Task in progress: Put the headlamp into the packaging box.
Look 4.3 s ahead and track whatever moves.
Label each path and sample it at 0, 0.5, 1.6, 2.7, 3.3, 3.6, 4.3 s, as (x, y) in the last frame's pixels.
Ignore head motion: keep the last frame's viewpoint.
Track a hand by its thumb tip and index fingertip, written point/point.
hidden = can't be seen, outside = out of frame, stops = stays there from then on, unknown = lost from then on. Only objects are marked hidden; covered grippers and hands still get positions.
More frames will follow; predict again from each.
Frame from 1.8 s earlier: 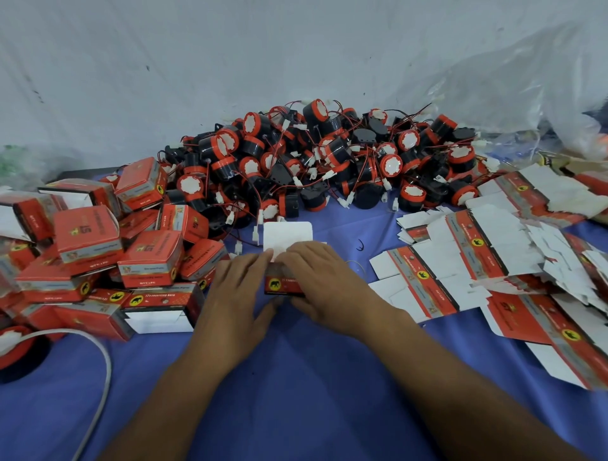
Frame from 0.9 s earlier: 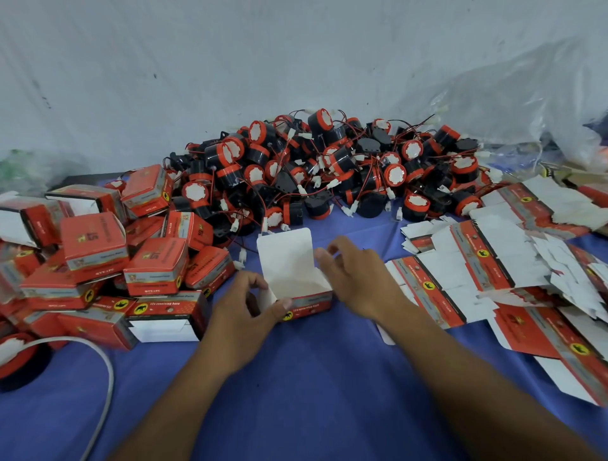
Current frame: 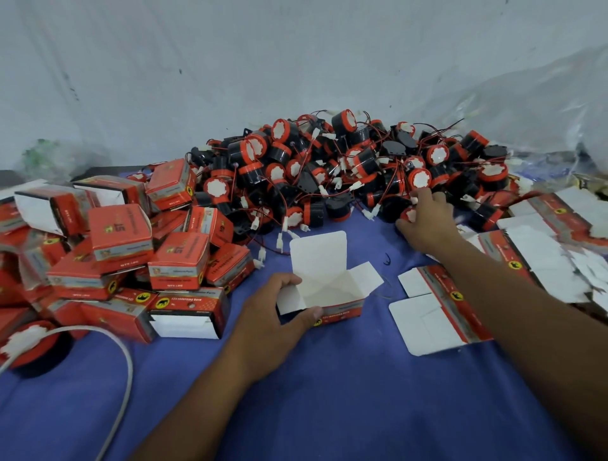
red cardboard packaging box: (328, 295) (320, 304) (320, 315) (310, 298) (323, 302) stops
black and red wired headlamp: (409, 218) (331, 271) (327, 286) (319, 292) hidden hidden (328, 295)
left hand: (318, 309)/(302, 279) (311, 308)/(303, 277) (292, 310)/(286, 272) (279, 291)/(289, 251) (310, 293)/(308, 264) (312, 301)/(320, 283) (302, 293)/(300, 293)
right hand: (399, 223)/(414, 201) (339, 294)/(322, 257) (340, 294)/(333, 291) (321, 295)/(315, 291) (314, 287)/(324, 281) (317, 277)/(323, 280) (323, 265)/(335, 282)

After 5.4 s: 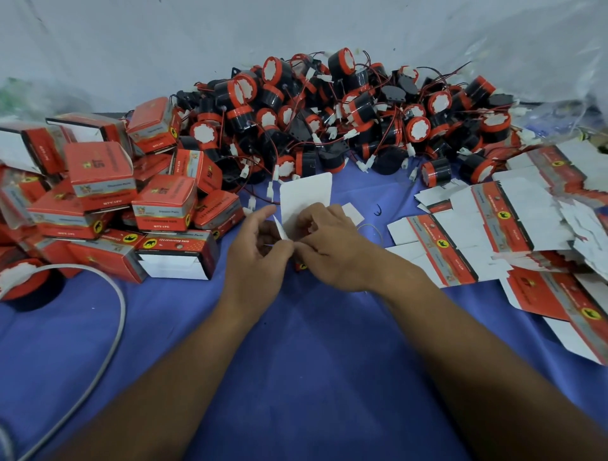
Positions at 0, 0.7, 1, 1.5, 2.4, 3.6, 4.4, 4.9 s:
left hand: (287, 241)/(281, 207) (292, 235)/(297, 239) (289, 237)/(270, 201) (293, 248)/(302, 228) (298, 241)/(297, 210) (283, 235)/(296, 219) (287, 245)/(293, 225) (290, 247)/(299, 225)
right hand: (293, 244)/(302, 265) (347, 198)/(340, 205) (317, 228)/(321, 198) (315, 251)/(306, 226) (324, 221)/(310, 224) (316, 225)/(307, 216) (324, 235)/(312, 222) (319, 245)/(312, 237)

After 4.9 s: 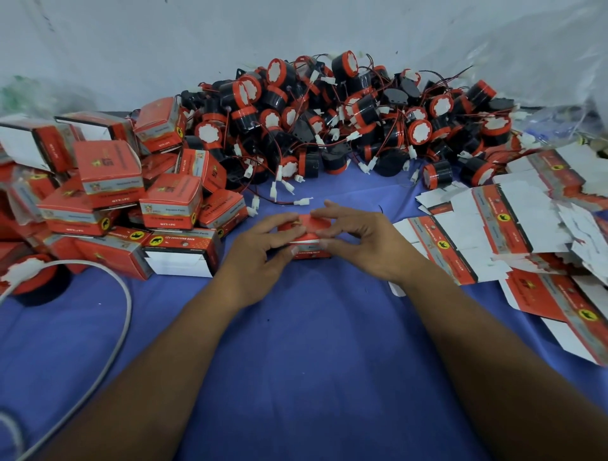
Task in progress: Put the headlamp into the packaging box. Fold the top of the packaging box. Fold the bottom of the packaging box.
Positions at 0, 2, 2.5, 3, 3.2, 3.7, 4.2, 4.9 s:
red cardboard packaging box: (306, 239) (93, 146) stops
red cardboard packaging box: (441, 248) (441, 248) (445, 270) (335, 218) (300, 226) (309, 224) (309, 237) (309, 244)
left hand: (293, 247)/(302, 225) (279, 243)/(282, 237) (291, 244)/(293, 245) (287, 218)/(296, 219) (271, 219)/(275, 207) (273, 225)/(285, 199) (279, 227)/(272, 177) (305, 249)/(307, 203)
right hand: (322, 245)/(315, 237) (185, 155)/(191, 157) (401, 278)/(395, 247) (375, 169)/(378, 189) (331, 217)/(346, 193) (294, 245)/(326, 227) (314, 225)/(308, 217) (312, 230)/(310, 203)

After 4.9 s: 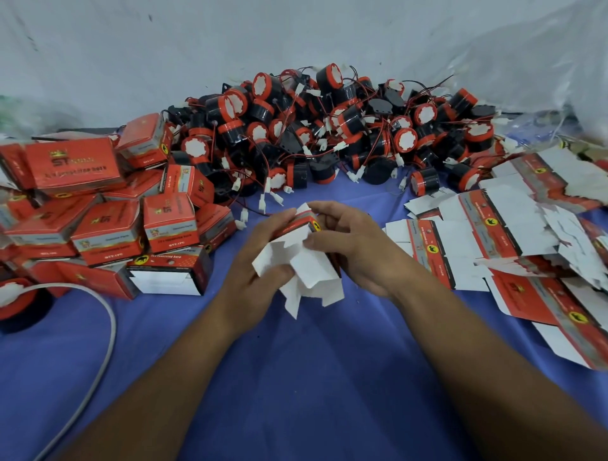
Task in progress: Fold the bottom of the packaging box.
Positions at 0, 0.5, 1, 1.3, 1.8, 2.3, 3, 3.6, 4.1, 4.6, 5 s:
red cardboard packaging box: (298, 257) (277, 244) (300, 229) (301, 248) (287, 251) (304, 245) (276, 239) (291, 229) (298, 237) stops
left hand: (293, 262)/(294, 215) (255, 222)/(274, 220) (289, 239)/(290, 212) (289, 240)/(312, 231) (275, 239)/(281, 217) (264, 216)/(294, 228) (264, 230)/(269, 206) (308, 252)/(269, 207) (309, 265)/(278, 209) (308, 269)/(278, 208) (305, 269)/(275, 207)
right hand: (300, 243)/(298, 214) (305, 262)/(291, 211) (323, 206)/(313, 217) (325, 193)/(306, 218) (301, 208)/(276, 223) (317, 225)/(300, 217) (292, 221)/(283, 213) (315, 201)/(309, 231) (291, 232)/(294, 219) (302, 234)/(297, 225) (304, 224)/(295, 189)

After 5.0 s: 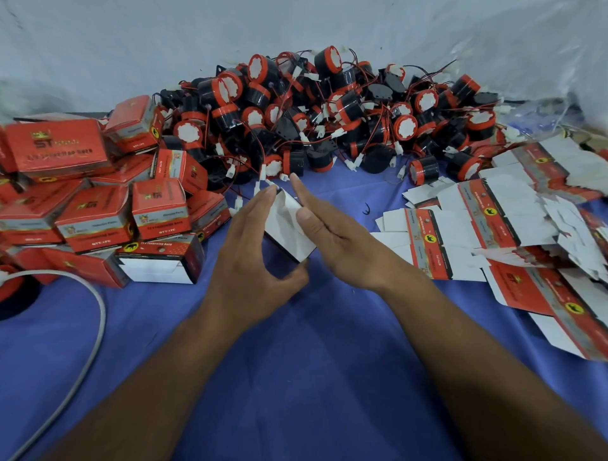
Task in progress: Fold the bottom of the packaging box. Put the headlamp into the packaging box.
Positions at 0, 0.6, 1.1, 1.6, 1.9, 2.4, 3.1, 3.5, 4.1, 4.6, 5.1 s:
red cardboard packaging box: (289, 225) (294, 222) (294, 226) (308, 230) (311, 235) (313, 239) (299, 243) (298, 241) (298, 248) (304, 252) (315, 263)
black and red wired headlamp: (424, 170) (424, 170) (424, 170) (413, 166) (409, 164) (410, 123) (306, 216) (302, 225) (301, 233) (308, 241) (318, 251)
left hand: (300, 257)/(269, 193) (295, 239)/(272, 188) (285, 250)/(273, 223) (286, 248)/(282, 222) (290, 253)/(283, 224) (294, 255)/(285, 227) (284, 245)/(282, 226) (265, 231)/(280, 229) (281, 245)/(284, 234) (283, 239)/(279, 252) (291, 245)/(287, 245)
right hand: (299, 212)/(289, 175) (298, 245)/(291, 189) (299, 238)/(319, 215) (402, 173)/(411, 150) (408, 161)/(412, 149) (404, 122)/(421, 104) (316, 233)/(301, 212) (317, 230)/(304, 216) (300, 237)/(302, 238) (294, 222)/(297, 234) (301, 207)/(287, 188)

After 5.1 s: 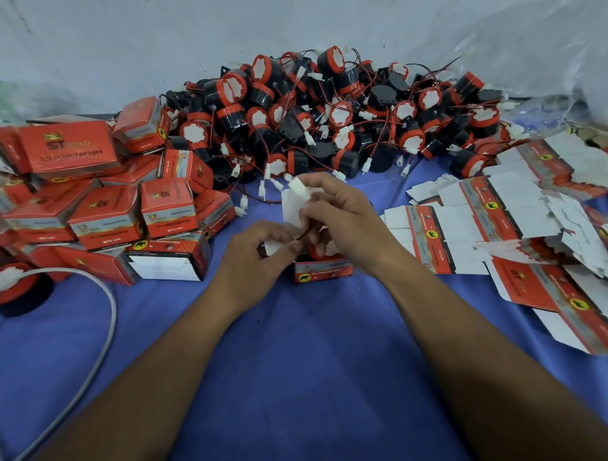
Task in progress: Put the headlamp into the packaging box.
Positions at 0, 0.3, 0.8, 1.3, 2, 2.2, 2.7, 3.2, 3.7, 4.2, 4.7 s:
red cardboard packaging box: (319, 260) (317, 260) (312, 260) (308, 260) (312, 251) (312, 244) (326, 250) (315, 254) (315, 252) (317, 248) (309, 244)
left hand: (296, 242)/(292, 243) (292, 243)/(288, 245) (296, 246)/(293, 240) (290, 238)/(272, 219) (304, 247)/(283, 200) (309, 252)/(298, 212) (307, 245)/(310, 231) (294, 242)/(280, 210) (288, 242)/(300, 228) (296, 237)/(301, 224) (295, 245)/(298, 222)
right hand: (305, 205)/(292, 186) (308, 200)/(298, 196) (288, 231)/(311, 221) (297, 231)/(290, 227) (298, 230)/(313, 236) (311, 239)/(319, 253) (374, 209)/(363, 203) (312, 240)/(311, 211) (311, 245)/(301, 225) (315, 240)/(304, 223) (311, 236)/(293, 222)

